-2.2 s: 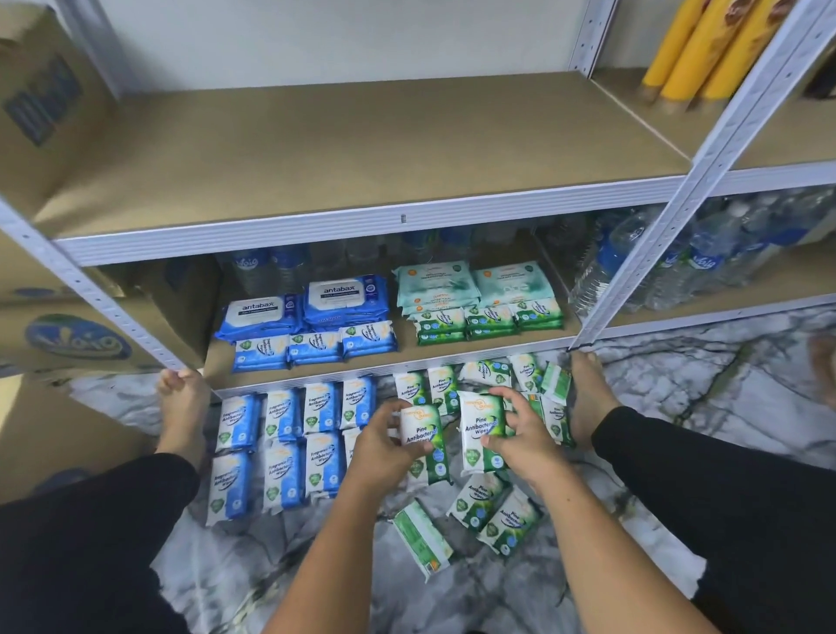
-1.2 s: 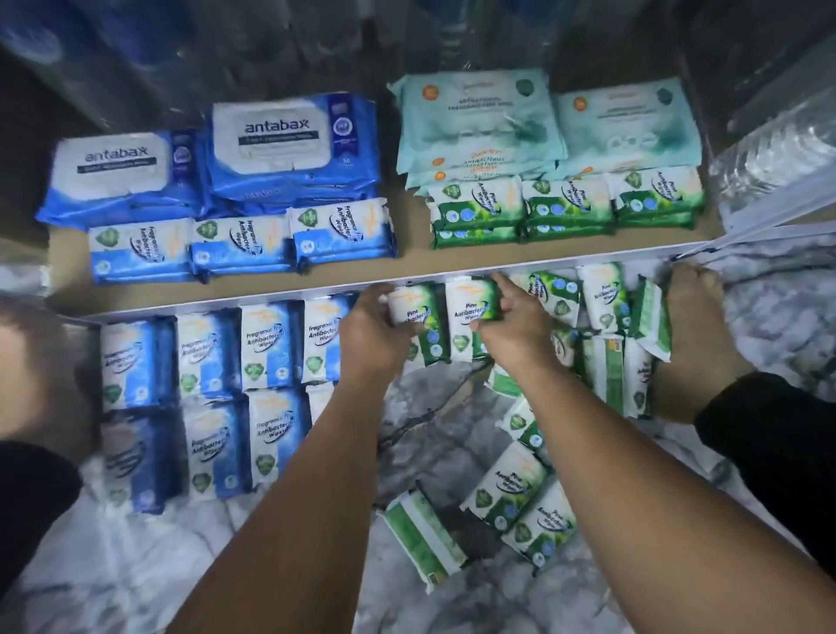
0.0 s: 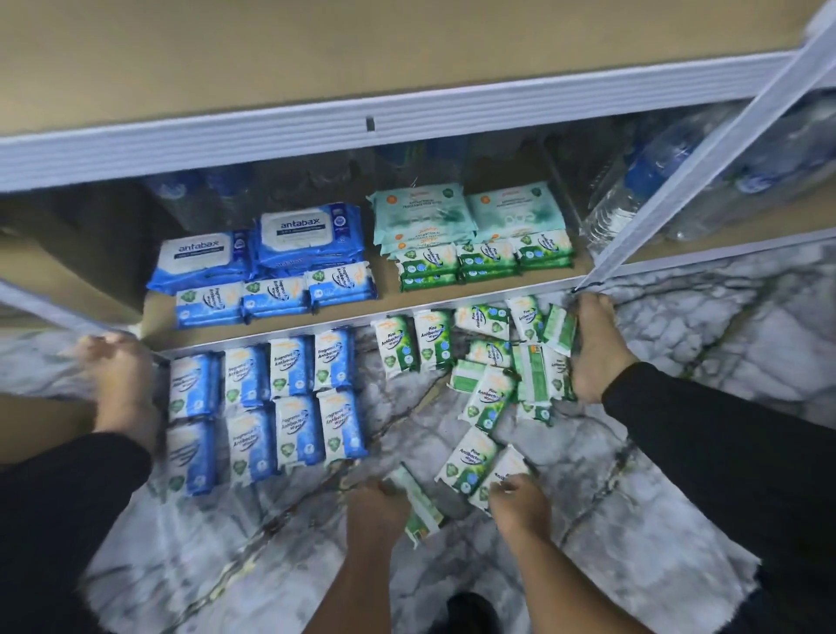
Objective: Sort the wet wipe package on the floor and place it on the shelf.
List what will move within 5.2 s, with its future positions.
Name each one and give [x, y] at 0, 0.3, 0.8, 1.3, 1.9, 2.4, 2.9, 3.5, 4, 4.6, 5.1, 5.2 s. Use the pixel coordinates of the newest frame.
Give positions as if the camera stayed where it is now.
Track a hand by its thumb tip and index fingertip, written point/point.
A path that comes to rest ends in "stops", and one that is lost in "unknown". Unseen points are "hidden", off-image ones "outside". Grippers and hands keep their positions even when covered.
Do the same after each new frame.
small green wet wipe pack: [414, 502] [414, 502] [410, 485] [406, 483] [393, 460] [402, 408] [388, 457] [386, 430] [398, 399] [402, 393] stops
small green wet wipe pack: [503, 477] [505, 479] [506, 476] [523, 465] [486, 429] [485, 414] [467, 422] [447, 422] [445, 407] [441, 400] stops
small green wet wipe pack: [489, 399] [489, 399] [489, 399] [489, 399] [489, 399] [489, 399] [489, 399] [489, 399] [489, 399] [489, 399] [497, 377] [495, 383]
left hand: [401, 490]/[395, 500] [404, 484]/[386, 509] [434, 484]/[381, 485] [416, 478]/[397, 463] [397, 463]/[391, 428] [395, 423]/[395, 379] [384, 418]/[384, 396] [388, 433]/[379, 398] [393, 421]/[394, 382] [398, 412]/[385, 379] [400, 406]/[389, 380] [410, 409]/[406, 392]
right hand: [494, 488]/[494, 488] [494, 493]/[509, 498] [497, 476]/[518, 491] [514, 471]/[534, 467] [478, 440]/[501, 385] [474, 423]/[498, 369] [470, 434]/[480, 382] [451, 429]/[450, 383] [451, 412]/[449, 374] [450, 402]/[453, 366] [479, 392]/[480, 382] [502, 396]/[501, 389]

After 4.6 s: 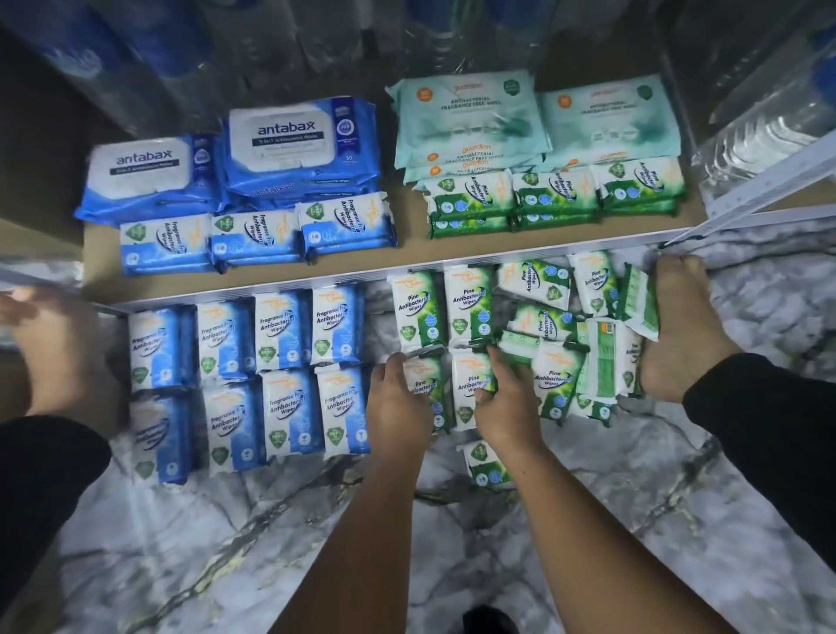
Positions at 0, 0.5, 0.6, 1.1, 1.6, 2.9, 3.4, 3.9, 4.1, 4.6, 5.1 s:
small green wet wipe pack: [487, 464] [487, 464] [487, 464] [514, 453] [506, 475] [419, 426] [423, 393] stops
small green wet wipe pack: [556, 379] [556, 373] [553, 382] [554, 383] [541, 386] [512, 411] [472, 390] [477, 396] [476, 396] [473, 390] [479, 388]
left hand: [417, 399]/[402, 355] [421, 396]/[408, 360] [434, 403]/[430, 379] [489, 498]/[489, 451] [495, 501]/[490, 448] [423, 447]/[399, 387] [423, 401]/[395, 351] [424, 401]/[400, 347] [423, 403]/[400, 348] [420, 408]/[404, 350] [419, 410]/[407, 350]
right hand: [484, 390]/[492, 343] [525, 386]/[528, 371] [557, 395]/[557, 385] [544, 398]/[572, 378] [544, 402]/[582, 368] [534, 424]/[544, 357] [481, 400]/[493, 343] [472, 410]/[492, 380] [469, 413]/[485, 385] [468, 401]/[478, 400] [476, 398]/[488, 398]

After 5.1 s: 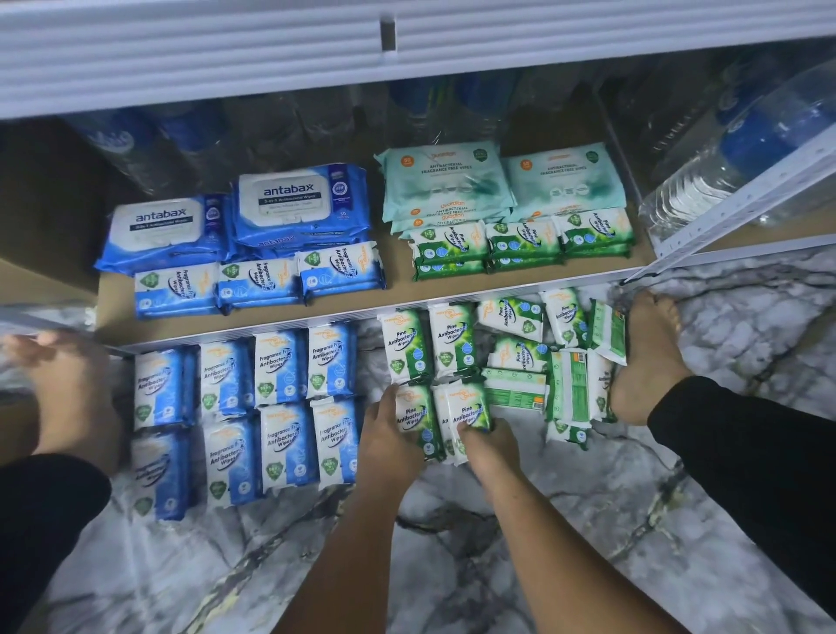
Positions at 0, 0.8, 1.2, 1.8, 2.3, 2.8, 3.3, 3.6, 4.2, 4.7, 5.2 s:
small green wet wipe pack: [511, 316] [511, 316] [511, 316] [511, 316] [527, 314] [566, 321] [534, 421] [526, 433] [527, 350] [537, 375] [513, 336]
small green wet wipe pack: [566, 318] [566, 318] [566, 318] [566, 318] [578, 324] [623, 334] [604, 406] [612, 415] [591, 343] [574, 360] [554, 331]
left hand: [408, 439]/[396, 381] [487, 440]/[455, 370] [524, 367]/[505, 335] [534, 324]/[501, 311] [547, 314]/[487, 307] [566, 316]/[553, 293] [533, 401]/[514, 356] [527, 413]/[518, 379] [537, 355]/[524, 315] [537, 374]/[535, 341] [509, 353]/[506, 301]
right hand: [462, 426]/[474, 426] [604, 423]/[605, 401] [608, 363]/[612, 342] [561, 316]/[580, 311] [573, 329]/[594, 311] [620, 333]/[630, 323] [595, 421]/[625, 362] [607, 435]/[630, 379] [587, 350]/[611, 319] [573, 357]/[578, 329] [550, 335]/[562, 303]

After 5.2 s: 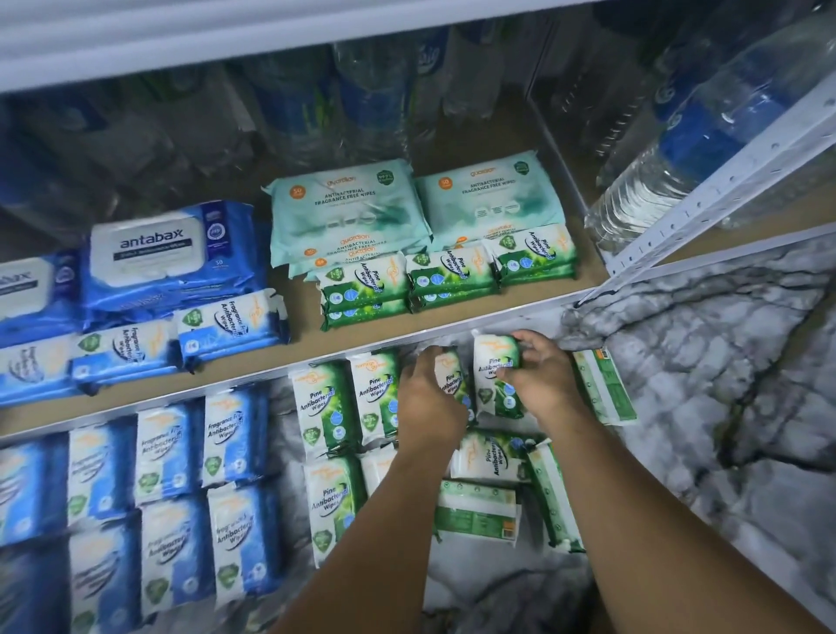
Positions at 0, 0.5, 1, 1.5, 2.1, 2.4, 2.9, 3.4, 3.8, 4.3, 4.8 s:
small green wet wipe pack: [477, 511] [477, 511] [477, 511] [477, 511] [496, 524] [494, 515] [534, 545] outside outside outside [430, 465]
small green wet wipe pack: [555, 495] [555, 495] [555, 495] [555, 495] [586, 517] [567, 487] [645, 537] outside outside outside [556, 460]
left hand: [445, 406]/[438, 344] [422, 384]/[422, 342] [439, 401]/[428, 364] [462, 562]/[453, 497] [478, 540]/[488, 487] [473, 537]/[489, 483] [551, 601]/[528, 524] outside outside outside/[397, 588] [447, 479]/[407, 419]
right hand: [494, 377]/[507, 338] [498, 369]/[501, 328] [539, 389]/[525, 358] [588, 565]/[584, 537] [572, 518]/[593, 486] [541, 499]/[579, 469] [607, 509]/[612, 511] outside/[577, 631] outside/[597, 630] outside/[594, 560] [540, 449]/[575, 393]

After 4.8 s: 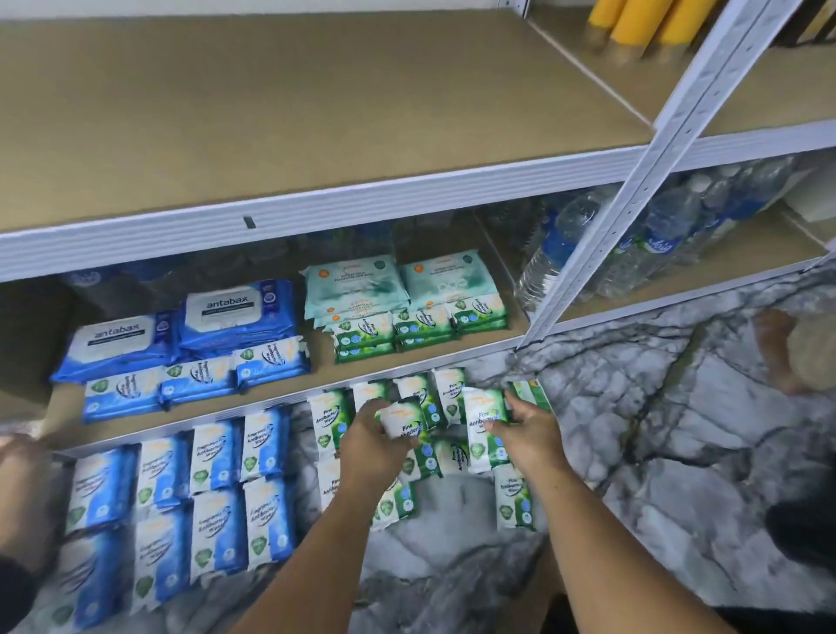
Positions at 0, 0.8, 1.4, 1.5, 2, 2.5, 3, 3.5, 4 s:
small green wet wipe pack: [409, 438] [424, 398] stops
small green wet wipe pack: [487, 427] [454, 394] stops
small green wet wipe pack: [451, 455] [451, 455] [451, 455] [451, 455] [451, 455] [470, 466] [458, 485] [413, 535] [429, 525]
small green wet wipe pack: [513, 497] [513, 497] [513, 497] [513, 497] [513, 497] [510, 490] [511, 495] [496, 512] [501, 506]
left hand: [419, 439]/[394, 404] [417, 398]/[403, 366] [422, 406]/[403, 385] [425, 429]/[415, 413] [459, 476]/[448, 431] [454, 476]/[450, 443] [459, 504]/[460, 453] [419, 514]/[422, 488] [445, 527]/[424, 482]
right hand: [479, 425]/[502, 393] [460, 385]/[471, 368] [483, 387]/[485, 378] [504, 406]/[505, 395] [522, 472]/[524, 488] [506, 485]/[519, 480] [518, 503]/[524, 485] [502, 528]/[507, 473] [513, 520]/[511, 470]

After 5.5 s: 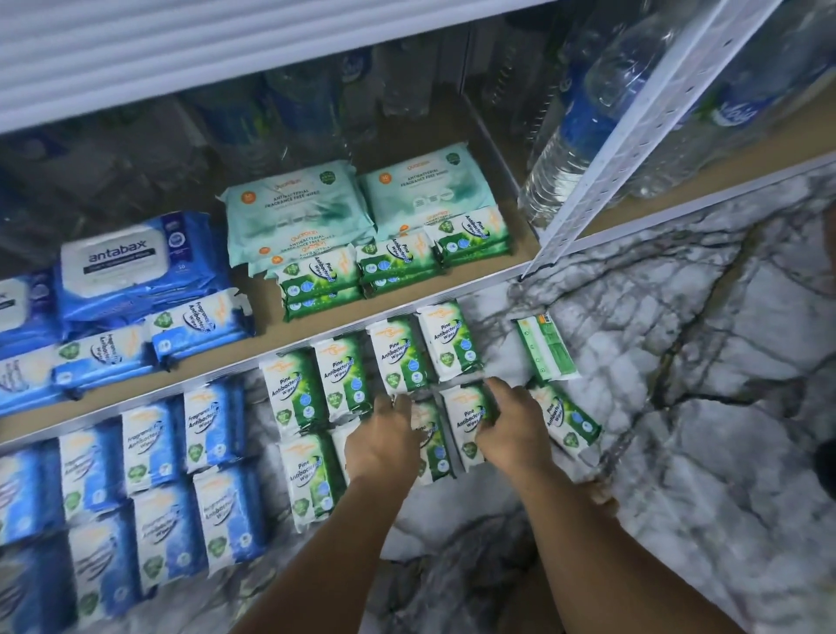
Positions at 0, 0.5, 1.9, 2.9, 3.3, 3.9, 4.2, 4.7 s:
small green wet wipe pack: [546, 346] [546, 346] [423, 449] [360, 596] [385, 510] [421, 445] [425, 438] [419, 444]
small green wet wipe pack: [566, 417] [551, 406] [521, 470] [500, 536] [525, 467] [477, 432] [475, 427] [469, 430]
left hand: [419, 427]/[403, 398] [523, 379]/[503, 366] [433, 476]/[418, 414] [380, 598]/[341, 510] [392, 517]/[368, 448] [421, 451]/[403, 404] [420, 444]/[407, 393] [404, 444]/[388, 407]
right hand: [486, 427]/[483, 384] [553, 425]/[562, 396] [509, 488]/[530, 428] [501, 557]/[512, 450] [529, 480]/[537, 394] [489, 439]/[488, 386] [487, 435]/[484, 389] [480, 429]/[481, 395]

